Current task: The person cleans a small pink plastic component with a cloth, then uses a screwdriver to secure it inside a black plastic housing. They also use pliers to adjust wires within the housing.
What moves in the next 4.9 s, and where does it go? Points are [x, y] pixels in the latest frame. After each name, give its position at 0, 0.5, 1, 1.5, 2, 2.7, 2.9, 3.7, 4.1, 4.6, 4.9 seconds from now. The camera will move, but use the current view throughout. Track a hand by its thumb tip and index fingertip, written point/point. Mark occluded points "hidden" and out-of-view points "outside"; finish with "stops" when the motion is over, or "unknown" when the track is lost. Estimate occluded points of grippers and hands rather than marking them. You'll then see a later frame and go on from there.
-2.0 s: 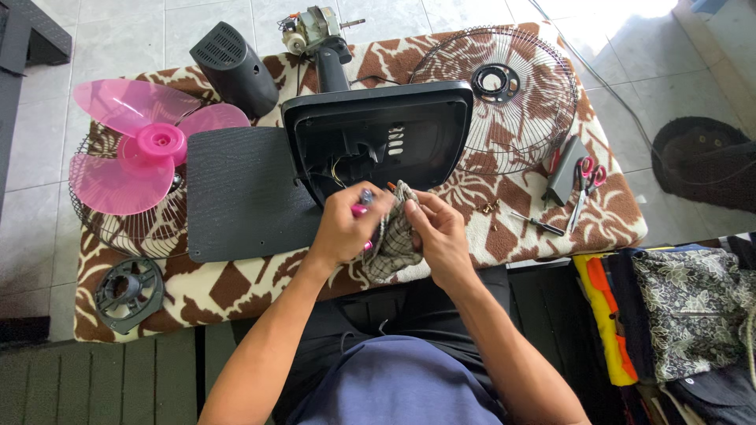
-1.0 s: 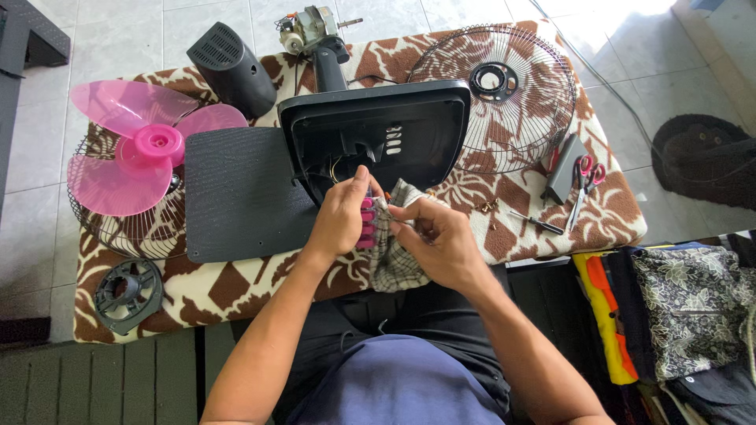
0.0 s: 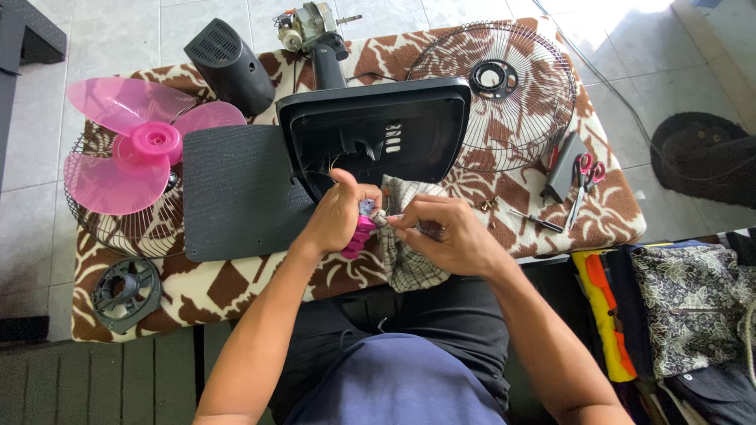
switch unit with pink buttons: [359, 233] [353, 229] [351, 229] [353, 230] [366, 231] [364, 224] [360, 222] [359, 216] [359, 213] [361, 216] [364, 220]
gray checkered cloth: [408, 246] [411, 242] [406, 243] [403, 240] [412, 254] [401, 246] [383, 251] [393, 243] [374, 257] [378, 257] [385, 255]
small clear-handled screwdriver: [422, 227] [426, 222] [421, 220] [414, 223] [414, 223] [419, 219] [409, 222] hidden hidden [405, 217] [408, 212]
left hand: [338, 177]/[367, 213] [323, 170]/[359, 218] [320, 167]/[355, 216] [324, 169]/[355, 219] [347, 175]/[369, 217] [329, 164]/[371, 209] [313, 163]/[363, 205] [310, 158]/[363, 201] [305, 158]/[360, 196] [310, 157]/[366, 199] [319, 158]/[367, 204]
right hand: [398, 234]/[396, 229] [408, 230]/[402, 219] [400, 228]/[398, 221] [395, 228]/[389, 223] [398, 231]/[393, 223] [395, 224]/[399, 220] [387, 224]/[394, 225] [395, 215]/[393, 214] [383, 220]/[385, 219] stops

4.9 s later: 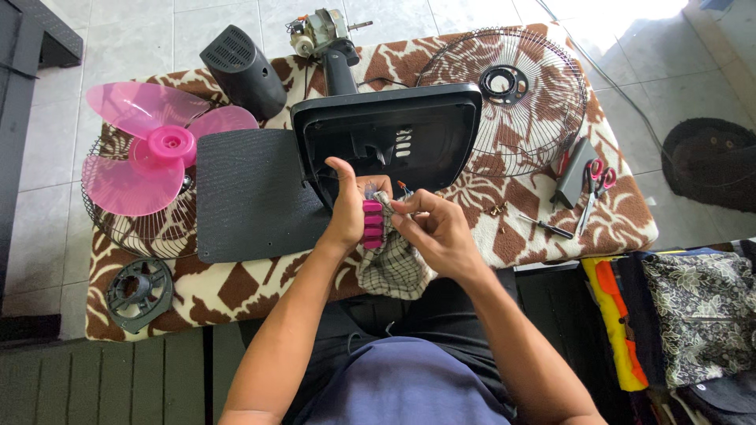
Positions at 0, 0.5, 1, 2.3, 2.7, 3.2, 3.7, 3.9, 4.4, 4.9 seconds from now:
switch unit with pink buttons: [373, 222] [373, 207] [418, 181] [402, 170] [403, 177] [391, 156] [391, 148] stops
gray checkered cloth: [393, 257] [403, 254] [401, 246] [388, 241] [388, 247] [379, 257] [387, 245] [388, 243] [391, 233] [385, 230]
left hand: [329, 160]/[376, 206] [342, 146]/[379, 192] [394, 171]/[402, 172] [381, 183]/[389, 170] [382, 190]/[391, 175] [374, 172]/[381, 155] [376, 173]/[378, 153] stops
right hand: [396, 220]/[393, 217] [415, 225]/[413, 218] [419, 217]/[415, 202] [405, 207]/[400, 198] [402, 211]/[404, 209] [391, 224]/[392, 221] [395, 211]/[399, 206] [398, 207]/[401, 204] [411, 198]/[413, 198] [400, 202]/[402, 201]

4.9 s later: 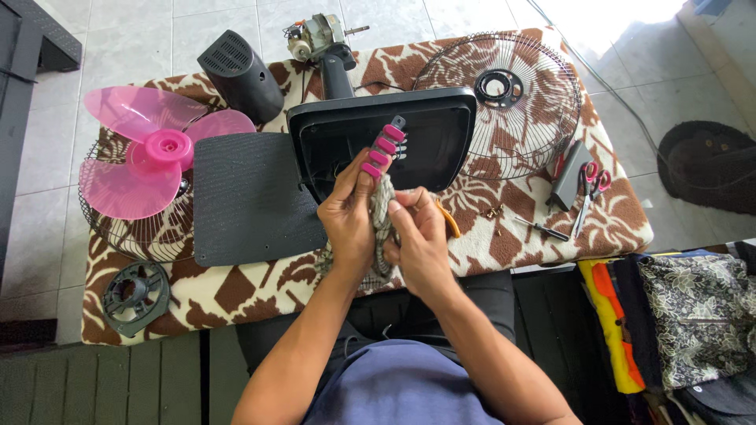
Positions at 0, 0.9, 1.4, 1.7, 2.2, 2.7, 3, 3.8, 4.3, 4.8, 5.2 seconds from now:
switch unit with pink buttons: [383, 150] [383, 150] [386, 151] [387, 150] [381, 154] [384, 160] stops
left hand: [368, 173]/[369, 153] [369, 176]/[374, 158] [371, 175]/[376, 156] [370, 175]/[377, 157] [366, 177]/[370, 159] [366, 180]/[373, 164] [360, 180]/[367, 162] [366, 183]/[373, 167] [365, 184]/[374, 170] stops
right hand: [395, 202]/[397, 201] [395, 202]/[395, 203] [391, 206]/[391, 206] [395, 205]/[396, 205] [391, 209]/[392, 210] [399, 199]/[398, 202] [418, 195]/[419, 199] [404, 198]/[407, 199] [424, 196]/[424, 201] [403, 199]/[403, 201] [407, 196]/[407, 200]

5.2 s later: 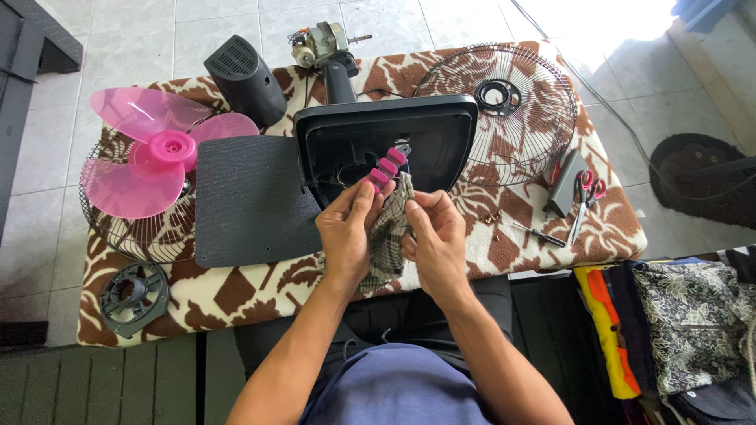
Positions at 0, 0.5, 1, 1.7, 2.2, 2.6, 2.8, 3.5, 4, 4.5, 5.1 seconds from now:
switch unit with pink buttons: [387, 169] [386, 171] [390, 184] [380, 193] [362, 177] [366, 186] [371, 192] [370, 188] [376, 196] [373, 202] [364, 215]
gray checkered cloth: [387, 234] [381, 239] [386, 243] [387, 256] [385, 241] [381, 243] [386, 243] [382, 249] [384, 249] [384, 253] [383, 255]
left hand: [368, 188]/[376, 179] [367, 190]/[373, 178] [377, 205]/[376, 192] [396, 195]/[386, 176] [374, 177]/[372, 165] [386, 185]/[374, 166] [391, 189]/[379, 170] [388, 188]/[376, 169] [393, 201]/[384, 179] [387, 213]/[376, 195] [378, 233]/[368, 211]
right hand: [411, 201]/[411, 204] [399, 213]/[401, 214] [411, 198]/[411, 203] [399, 208]/[401, 207] [413, 206]/[414, 207] [396, 202]/[399, 203] [399, 198]/[401, 198] [391, 210]/[395, 210] [404, 219]/[408, 219] [420, 220]/[420, 220] [423, 240]/[425, 238]

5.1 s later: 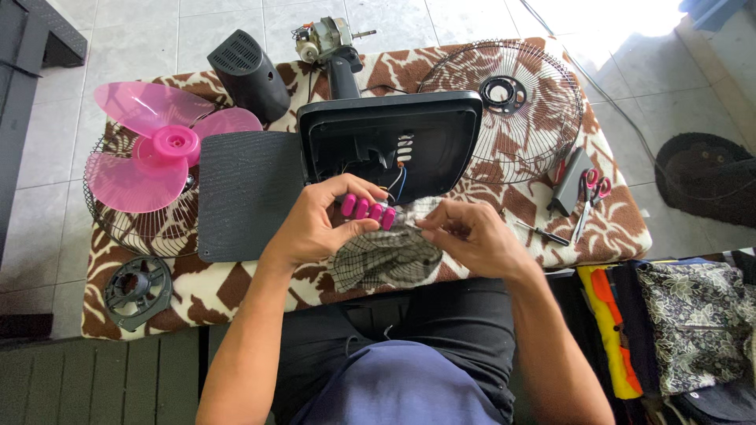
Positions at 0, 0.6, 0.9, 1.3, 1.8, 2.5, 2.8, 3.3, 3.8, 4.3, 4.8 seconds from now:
switch unit with pink buttons: [369, 210] [379, 227] [381, 224] [389, 230] [390, 231] [385, 242] [384, 242] [379, 235] [369, 233] [363, 233] [371, 237]
gray checkered cloth: [387, 250] [382, 258] [380, 258] [383, 261] [383, 262] [405, 249] [404, 249] [406, 244] [404, 236] [398, 241] [396, 251]
small clear-handled screwdriver: [446, 228] [434, 225] [433, 224] [435, 225] [436, 228] hidden hidden hidden hidden hidden [427, 219]
left hand: [383, 228]/[373, 206] [388, 247]/[371, 212] [388, 242]/[373, 210] [390, 248]/[382, 213] [395, 241]/[382, 214] [389, 257]/[382, 229] [386, 259]/[383, 229] [380, 249]/[375, 224] [363, 247]/[368, 222] [362, 251]/[363, 222] [379, 252]/[371, 227]
right hand: [428, 235]/[430, 234] [416, 230]/[416, 224] [415, 229]/[415, 222] [416, 230]/[413, 220] [418, 234]/[420, 228] [425, 231]/[416, 224] [423, 227]/[405, 226] [428, 220]/[421, 215] [426, 204]/[419, 199] [421, 209]/[418, 202] [412, 228]/[404, 214]

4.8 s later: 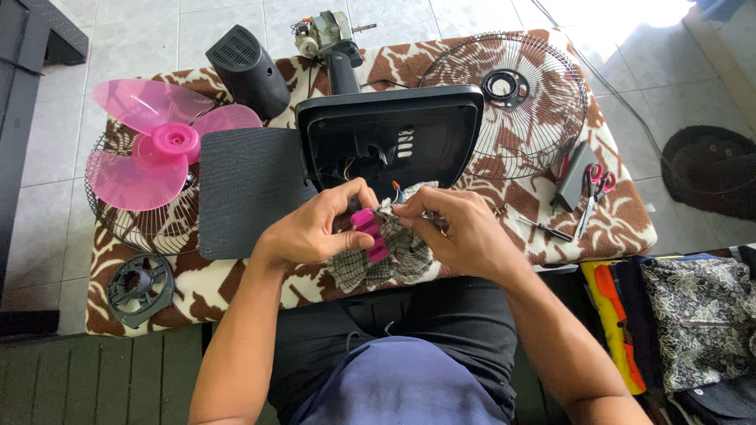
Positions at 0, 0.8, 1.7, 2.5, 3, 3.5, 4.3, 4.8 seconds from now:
switch unit with pink buttons: [370, 234] [378, 240] [375, 239] [386, 223] [374, 220] [368, 215] [373, 215] [376, 218]
gray checkered cloth: [395, 248] [403, 246] [403, 245] [383, 256] [387, 252] [378, 251] [378, 252] [392, 246]
small clear-handled screwdriver: [426, 215] hidden hidden [427, 216] [433, 209] [423, 208] [423, 208] [438, 204]
left hand: [377, 249]/[370, 223] [387, 256]/[379, 224] [388, 256]/[378, 225] [393, 240]/[380, 208] [370, 229]/[372, 195] [364, 220]/[367, 188] [369, 221]/[371, 190] [369, 223]/[374, 191]
right hand: [411, 225]/[403, 210] [422, 220]/[412, 215] [427, 218]/[425, 210] [410, 225]/[408, 218] [419, 214]/[416, 206] [403, 210]/[407, 206] [404, 209]/[408, 204] [421, 205]/[425, 201]

